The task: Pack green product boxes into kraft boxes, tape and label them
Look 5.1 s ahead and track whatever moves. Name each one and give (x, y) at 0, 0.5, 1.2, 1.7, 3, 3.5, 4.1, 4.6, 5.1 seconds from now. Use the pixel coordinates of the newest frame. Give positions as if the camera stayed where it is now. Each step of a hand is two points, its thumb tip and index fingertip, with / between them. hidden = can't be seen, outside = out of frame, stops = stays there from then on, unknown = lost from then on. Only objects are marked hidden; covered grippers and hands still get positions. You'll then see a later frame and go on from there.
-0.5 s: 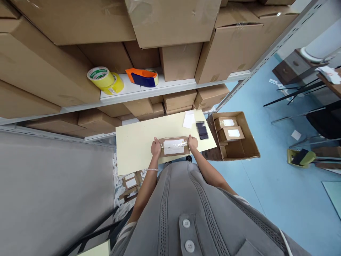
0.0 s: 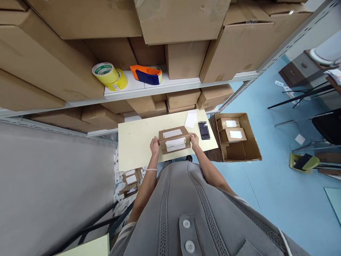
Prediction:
small taped kraft box: (174, 140) (175, 146) (175, 146) (175, 146) (176, 133) (176, 131) (176, 132) (178, 141) (178, 144)
left hand: (155, 136)/(159, 141) (158, 142)/(161, 146) (164, 141)/(163, 145) (164, 141)/(163, 144) (170, 133)/(165, 131) (169, 131)/(166, 131) (168, 132)/(167, 132) (168, 142)/(166, 138) (164, 138)/(166, 141)
right hand: (191, 136)/(189, 135) (190, 138)/(188, 141) (185, 139)/(187, 142) (185, 138)/(187, 141) (184, 131)/(190, 132) (184, 129)/(186, 130) (185, 130)/(186, 131) (187, 140)/(187, 139) (190, 136)/(191, 141)

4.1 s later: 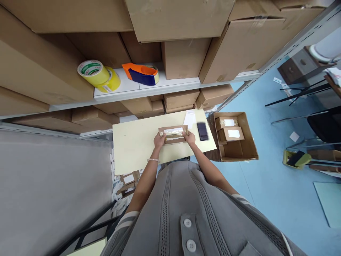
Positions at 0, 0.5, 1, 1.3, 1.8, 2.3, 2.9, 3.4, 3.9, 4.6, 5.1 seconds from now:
small taped kraft box: (174, 134) (176, 144) (176, 147) (177, 143) (178, 143) (177, 143) (178, 143) (177, 144) (177, 142) (178, 145) (178, 151)
left hand: (165, 134)/(164, 134) (165, 146)/(163, 141) (161, 142)/(164, 144) (156, 139)/(163, 139) (167, 142)/(166, 143) (170, 144)/(167, 142) (167, 143)/(166, 143) (166, 143)/(165, 145) (163, 141)/(164, 142) (157, 143)/(162, 144) (162, 144)/(166, 149)
right hand: (183, 132)/(184, 133) (185, 143)/(186, 142) (188, 139)/(189, 144) (196, 135)/(192, 140) (190, 139)/(191, 140) (187, 140)/(187, 141) (189, 139)/(189, 141) (189, 139)/(190, 140) (190, 137)/(188, 138) unknown

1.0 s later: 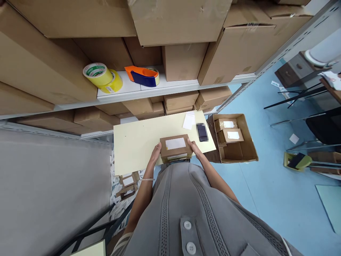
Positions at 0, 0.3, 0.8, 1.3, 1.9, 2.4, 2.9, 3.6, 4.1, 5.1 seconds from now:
left hand: (161, 142)/(164, 144) (156, 139)/(163, 139) (167, 142)/(166, 143) (170, 144)/(167, 142) (167, 143)/(166, 143) (166, 143)/(165, 145) (163, 141)/(164, 142) (157, 142)/(162, 144) (162, 144)/(166, 149) (169, 142)/(166, 141)
right hand: (188, 139)/(189, 144) (196, 135)/(191, 140) (189, 139)/(190, 140) (187, 140)/(187, 141) (189, 139)/(189, 141) stops

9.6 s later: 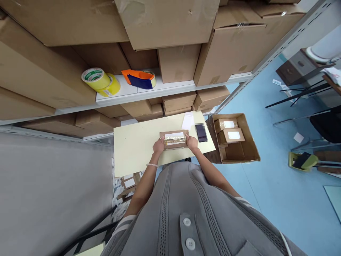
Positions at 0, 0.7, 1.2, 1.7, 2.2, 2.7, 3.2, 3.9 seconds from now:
left hand: (163, 137)/(163, 142) (155, 140)/(163, 143) (169, 145)/(164, 143) unknown
right hand: (186, 135)/(187, 140) (193, 134)/(186, 139) (183, 142)/(188, 141) (182, 144)/(188, 142) (182, 143)/(188, 141) (185, 139)/(187, 140) (192, 134)/(188, 138) (185, 139)/(190, 142)

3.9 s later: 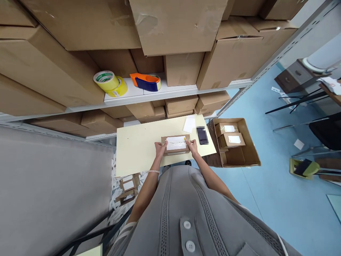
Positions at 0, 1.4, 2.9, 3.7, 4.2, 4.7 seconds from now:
left hand: (167, 142)/(160, 144) (166, 143)/(162, 145) (157, 144)/(160, 148) (161, 142)/(165, 146) (161, 146)/(162, 146) (168, 139)/(167, 135)
right hand: (186, 140)/(191, 143) (187, 140)/(190, 143) (194, 140)/(194, 145) (189, 139)/(187, 140) (189, 143)/(188, 145) (190, 135)/(188, 137)

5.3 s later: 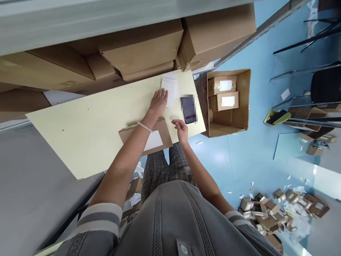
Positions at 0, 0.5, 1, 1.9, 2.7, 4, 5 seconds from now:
white label sheet: (168, 94) (169, 94) (168, 93) (175, 94) (172, 128) (146, 164) (138, 177)
left hand: (169, 104)/(169, 91) (166, 103)/(167, 103) (177, 98)/(173, 86) (177, 106)/(176, 103) (177, 155)/(187, 147) (140, 183)/(150, 178) (138, 183)/(146, 176)
right hand: (177, 122)/(173, 122) (186, 115)/(183, 117) (183, 115)/(180, 117) (196, 119)/(192, 118) (177, 127)/(179, 135) (162, 149)/(151, 153) (141, 189)/(143, 178)

